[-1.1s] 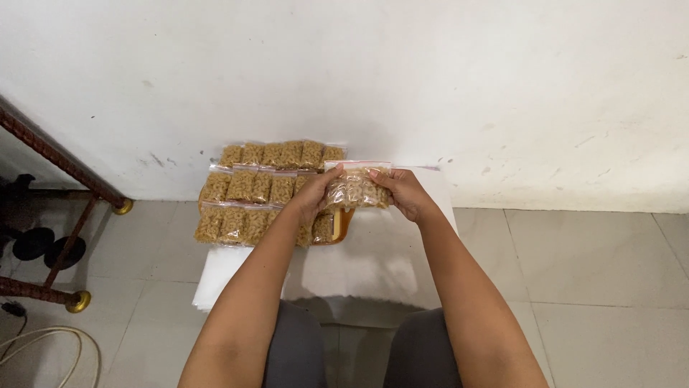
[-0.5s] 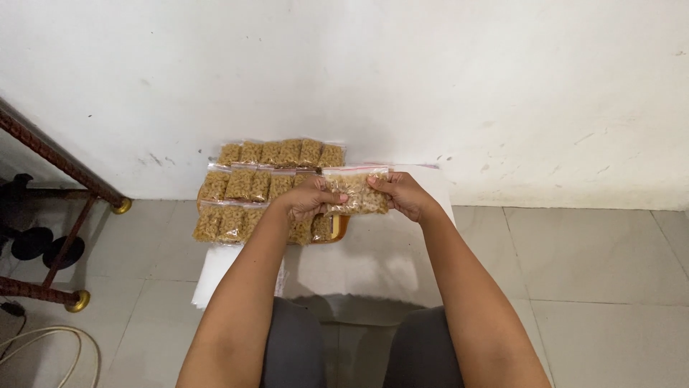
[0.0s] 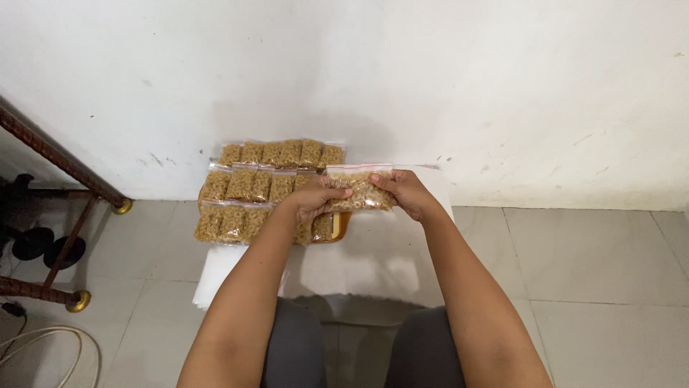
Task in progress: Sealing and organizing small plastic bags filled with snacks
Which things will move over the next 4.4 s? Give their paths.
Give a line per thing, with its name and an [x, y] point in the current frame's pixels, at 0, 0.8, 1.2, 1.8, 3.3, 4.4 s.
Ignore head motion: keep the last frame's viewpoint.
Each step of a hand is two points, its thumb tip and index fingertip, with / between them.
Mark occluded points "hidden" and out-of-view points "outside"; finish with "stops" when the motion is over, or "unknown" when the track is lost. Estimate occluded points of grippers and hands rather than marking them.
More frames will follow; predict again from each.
small zip bag of snacks: [360, 189] [359, 188] [364, 186] [372, 186] [422, 184] [410, 176]
left hand: [354, 194]/[351, 189] [352, 199]/[351, 188] [356, 189]/[355, 187] [358, 183]/[355, 185] [409, 187]/[402, 182] [417, 207]/[410, 182]
right hand: [373, 177]/[374, 183] [368, 208]/[371, 190] [374, 203]/[374, 187] [385, 185]/[388, 181] [441, 192]/[448, 177] [423, 206]/[419, 181]

